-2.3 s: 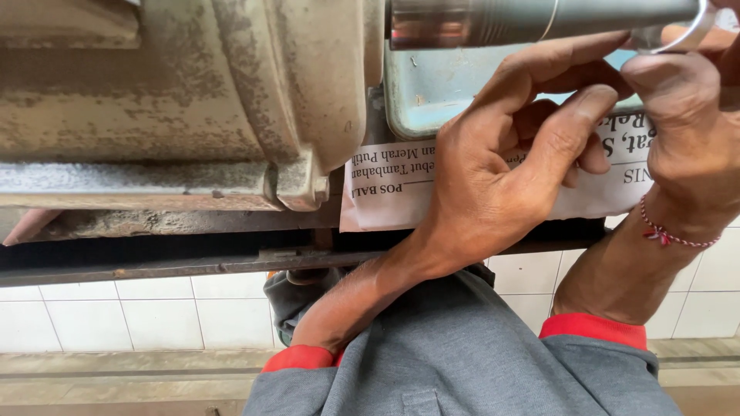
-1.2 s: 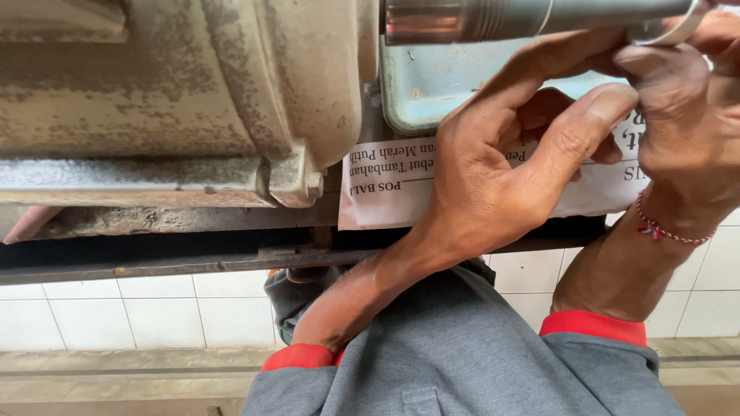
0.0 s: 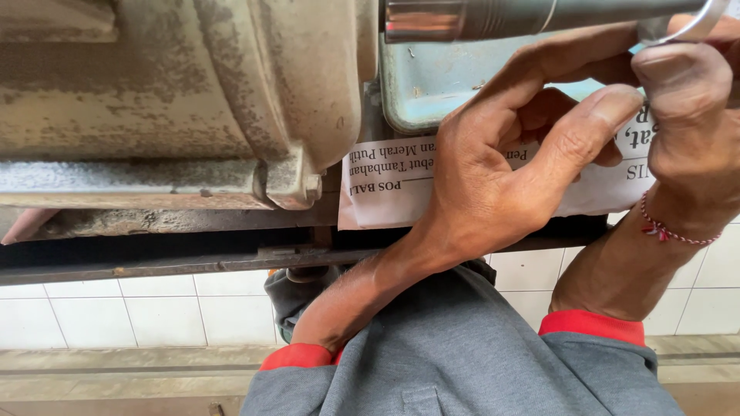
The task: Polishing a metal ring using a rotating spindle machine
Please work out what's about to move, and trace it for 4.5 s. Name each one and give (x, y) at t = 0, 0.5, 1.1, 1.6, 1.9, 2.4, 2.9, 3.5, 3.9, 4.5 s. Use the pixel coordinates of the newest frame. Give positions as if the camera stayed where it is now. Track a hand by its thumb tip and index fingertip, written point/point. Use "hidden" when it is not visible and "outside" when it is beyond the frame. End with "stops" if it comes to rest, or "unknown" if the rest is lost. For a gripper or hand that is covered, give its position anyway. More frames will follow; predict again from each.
silver metal ring: (682, 23) (680, 22) (677, 23) (678, 24) (692, 22) (714, 53) (733, 81) (702, 95) (672, 94) (679, 85)
left hand: (623, 108)/(627, 49) (619, 107)/(622, 44) (623, 110)/(619, 42) (625, 111)/(622, 43) (619, 98)/(633, 42) (619, 100)/(649, 48) (645, 129)/(663, 67) (637, 119)/(656, 83) (619, 102)/(626, 89) (623, 109)/(626, 90)
right hand: (665, 50)/(675, 41) (659, 44)/(656, 50) (666, 39)/(649, 46) (665, 50)/(655, 47) (679, 44)/(680, 39) unknown

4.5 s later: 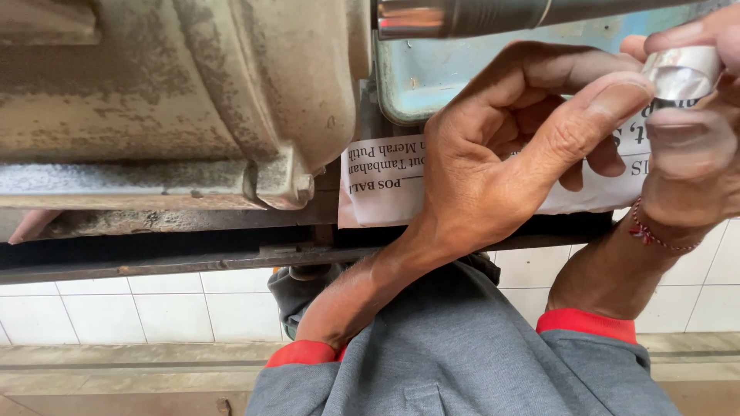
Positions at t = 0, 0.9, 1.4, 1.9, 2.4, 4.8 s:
silver metal ring: (682, 75) (688, 86) (737, 23) (731, 11) hidden hidden
left hand: (621, 101)/(625, 81) (622, 98)/(636, 79) (617, 91)/(627, 73) (609, 96)/(625, 80) (608, 98)/(625, 83) (611, 98)/(636, 96)
right hand: (645, 74)/(656, 53) (642, 98)/(685, 41) (720, 47)/(684, 42) (718, 22)/(660, 36) (693, 28)/(658, 40) unknown

